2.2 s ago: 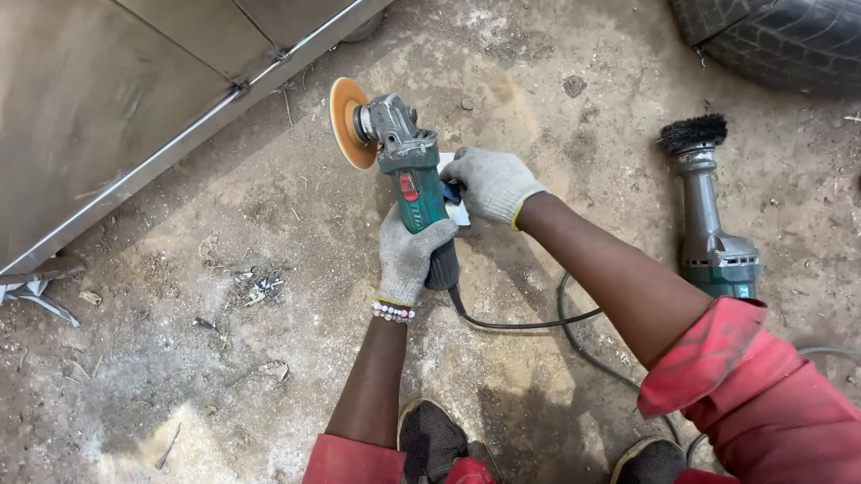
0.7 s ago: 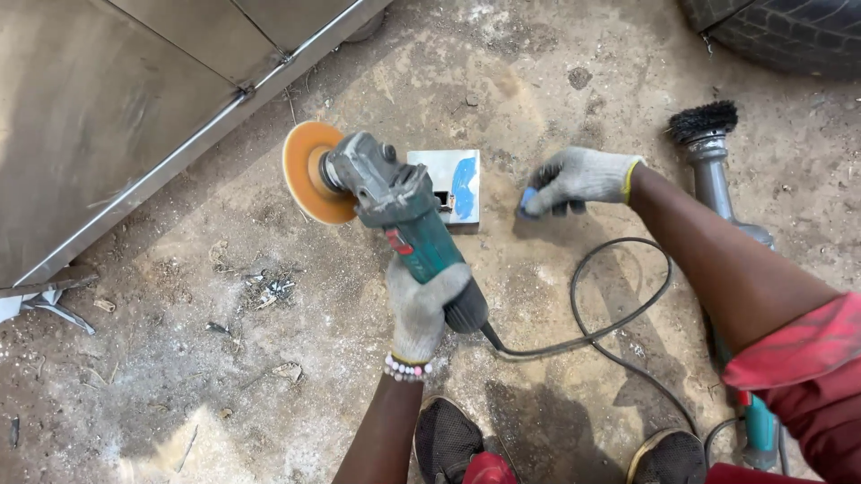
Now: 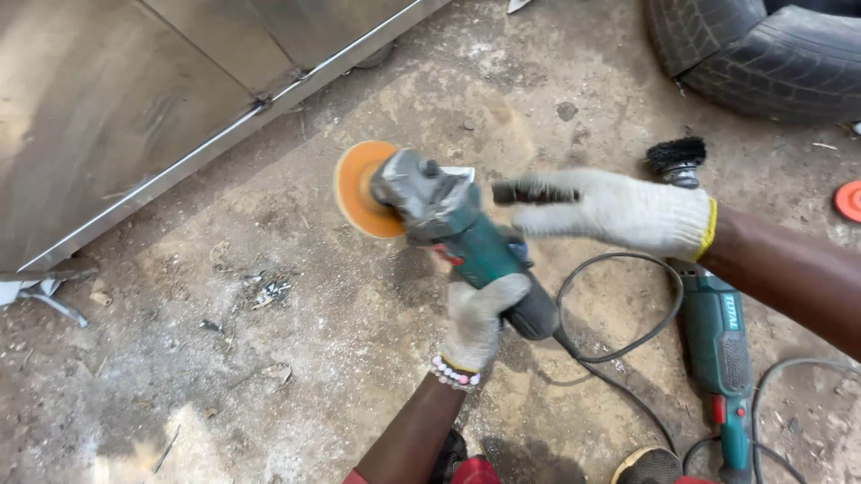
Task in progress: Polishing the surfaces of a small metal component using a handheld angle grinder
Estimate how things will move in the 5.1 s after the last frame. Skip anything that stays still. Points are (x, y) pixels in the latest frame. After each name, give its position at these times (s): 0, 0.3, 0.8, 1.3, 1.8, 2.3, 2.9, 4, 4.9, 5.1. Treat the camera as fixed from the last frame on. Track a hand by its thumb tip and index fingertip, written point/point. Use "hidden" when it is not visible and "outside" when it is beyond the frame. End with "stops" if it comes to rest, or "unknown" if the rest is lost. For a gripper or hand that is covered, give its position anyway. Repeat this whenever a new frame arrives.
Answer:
teal angle grinder with orange disc: (460, 234) (533, 204) (522, 169) (491, 179) (491, 171) (494, 148) (505, 169) (515, 159) (521, 164) (522, 206)
small square shiny metal component: (460, 179) (460, 179) (436, 196) (436, 192) stops
left hand: (533, 268)/(513, 233) (582, 267)/(555, 239) (428, 195)/(422, 182) (440, 193)/(421, 200) (436, 192)/(421, 203) (437, 192)/(425, 205) (439, 194)/(434, 207) (441, 191)/(433, 210) (442, 190)/(435, 213) (440, 192)/(430, 207)
right hand: (502, 214)/(494, 196) (493, 252)/(507, 212) (510, 211)/(537, 166) (490, 210)/(507, 175) (496, 203)/(511, 167) (495, 181)/(511, 150) (505, 199)/(522, 177) (499, 201)/(526, 160) (505, 204)/(531, 160) (521, 240)/(533, 206)

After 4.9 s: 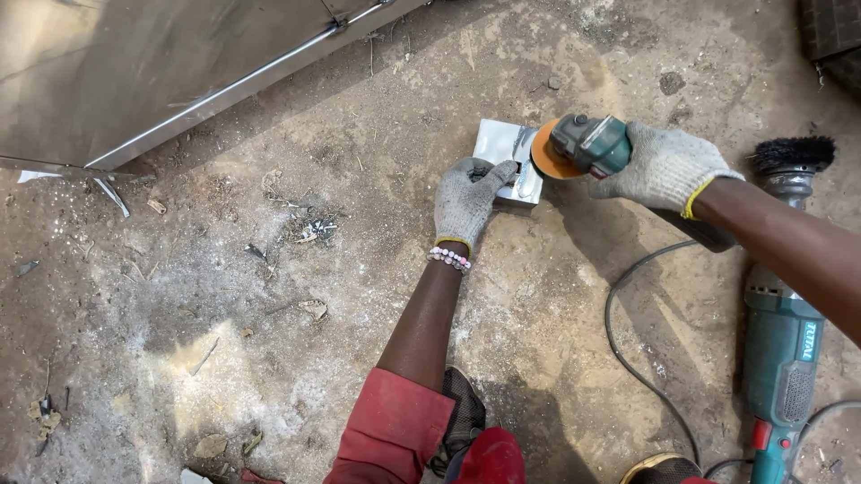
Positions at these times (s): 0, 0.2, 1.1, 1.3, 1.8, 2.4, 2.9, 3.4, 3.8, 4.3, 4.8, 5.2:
teal angle grinder with orange disc: (611, 148) (601, 195) (573, 142) (568, 141) (572, 116) (552, 141) (567, 162) (577, 175) (604, 121) (591, 130) (528, 121) (575, 130)
left hand: (517, 163)/(503, 186) (514, 165)/(497, 178) (511, 164)/(491, 174) (509, 165)/(490, 175) (511, 166)/(493, 180) (506, 163)/(486, 176) (504, 166)/(485, 177) (502, 167)/(481, 177) (512, 164)/(489, 175) (513, 168)/(491, 178) stops
right hand: (584, 190)/(622, 145) (593, 232)/(612, 196) (582, 177)/(600, 141) (572, 176)/(588, 138) (568, 145)/(593, 115) (559, 169)/(565, 129) (582, 195)/(587, 155) (583, 210)/(597, 176) (595, 162)/(626, 125) (577, 176)/(609, 135) (522, 160)/(549, 118) (568, 170)/(595, 130)

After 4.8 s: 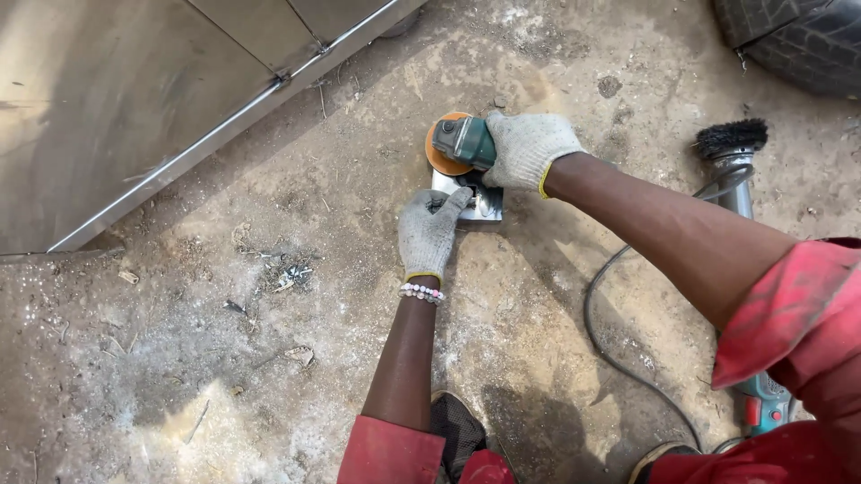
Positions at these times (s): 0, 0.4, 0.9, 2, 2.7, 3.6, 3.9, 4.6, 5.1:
teal angle grinder with orange disc: (478, 142) (524, 144) (472, 137) (586, 214) (578, 183) (537, 185) (527, 204) (529, 212) (540, 201)
left hand: (470, 191)/(453, 204) (474, 190)/(456, 203) (469, 191)/(451, 207) (474, 202)/(468, 195) (473, 196)/(464, 173) (472, 192)/(473, 182) (473, 196)/(469, 185) (475, 192)/(481, 176) (475, 191)/(482, 178)
right hand: (478, 181)/(497, 136) (523, 183)/(543, 141) (479, 180)/(492, 133) (584, 261)/(607, 217) (564, 228)/(598, 182) (548, 221)/(561, 196) (537, 237)/(549, 206) (542, 244)/(553, 210) (541, 240)/(559, 193)

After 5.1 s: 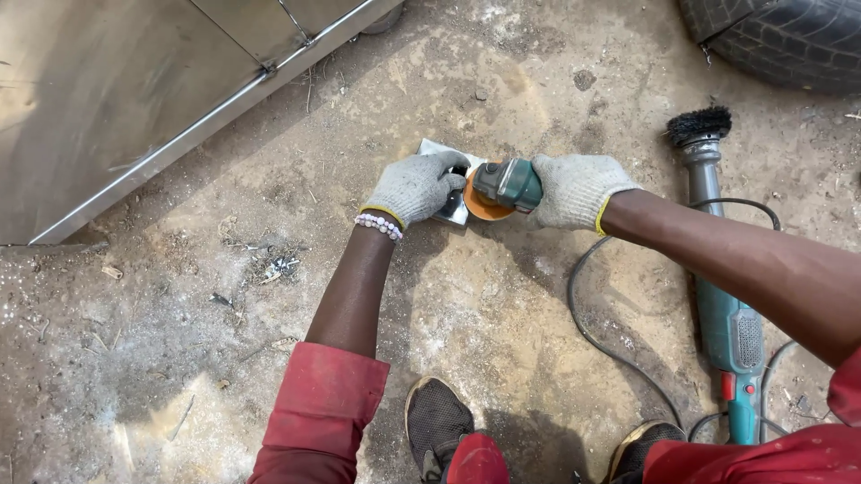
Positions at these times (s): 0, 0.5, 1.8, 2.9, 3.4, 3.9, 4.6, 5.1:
teal angle grinder with orange disc: (523, 186) (556, 136) (518, 167) (516, 182) (517, 187) (497, 212) (514, 221) (519, 234)
left hand: (460, 176)/(467, 165) (457, 179)/(457, 162) (456, 163)/(452, 156) (454, 162)/(451, 159) (472, 162)/(451, 162) (465, 155)/(452, 166) (463, 156)/(456, 157) (461, 156)/(455, 160)
right hand: (525, 223)/(541, 179) (535, 182)/(573, 137) (524, 199)/(538, 163) (523, 214)/(541, 178) (520, 219)/(538, 182) (514, 242)/(522, 211) (506, 265)/(527, 224) (513, 274)/(531, 234)

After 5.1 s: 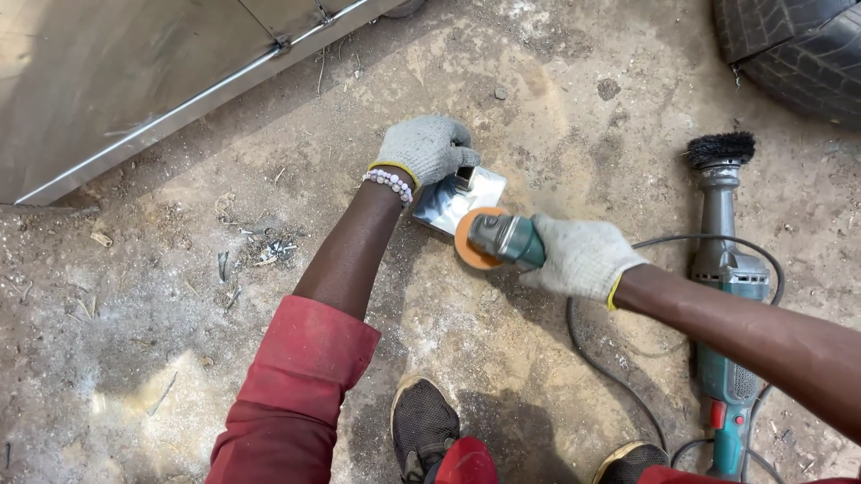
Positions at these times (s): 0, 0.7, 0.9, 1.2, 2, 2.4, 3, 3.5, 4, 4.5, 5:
teal angle grinder with orange disc: (525, 242) (545, 218) (548, 209) (530, 209) (607, 163) (529, 181) (523, 166) (520, 180) (511, 216) (466, 221) (461, 233)
right hand: (515, 282)/(537, 243) (535, 264)/(557, 224) (538, 251)/(563, 208) (531, 247)/(549, 216) (564, 199)/(588, 177) (516, 228)/(554, 183) (514, 213)/(552, 166) (524, 213)/(549, 175) (500, 258)/(534, 217) (421, 256)/(468, 234) (430, 263)/(471, 249)

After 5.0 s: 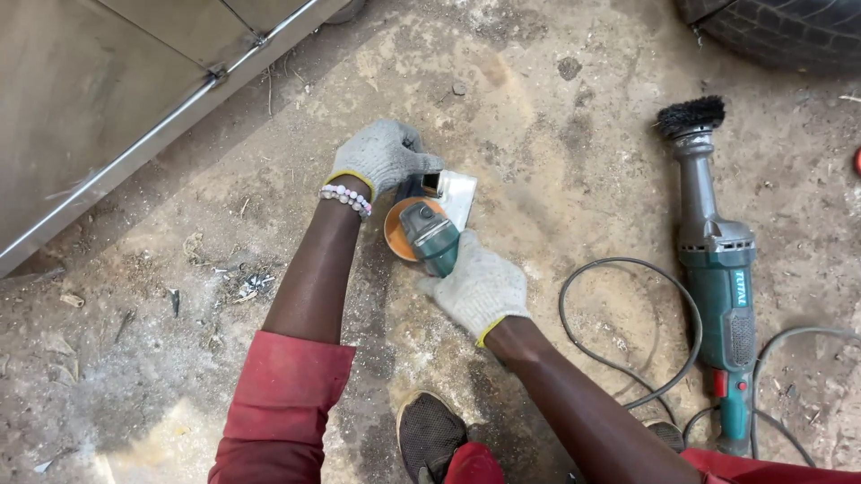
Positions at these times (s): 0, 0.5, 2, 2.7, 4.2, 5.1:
teal angle grinder with orange disc: (439, 247) (458, 244) (459, 262) (469, 230) (479, 147) (458, 195)
small square shiny metal component: (440, 196) (435, 198) (436, 198) (453, 148) (430, 132) (445, 129)
left hand: (441, 164)/(418, 172) (438, 161)/(418, 171) (439, 160)/(431, 165) (440, 131)/(440, 132) (422, 106)/(427, 119) (432, 94)/(422, 111)
right hand: (411, 284)/(452, 261) (430, 280)/(470, 258) (432, 298)/(470, 276) (445, 273)/(484, 222) (459, 193)/(492, 171) (435, 235)/(476, 181)

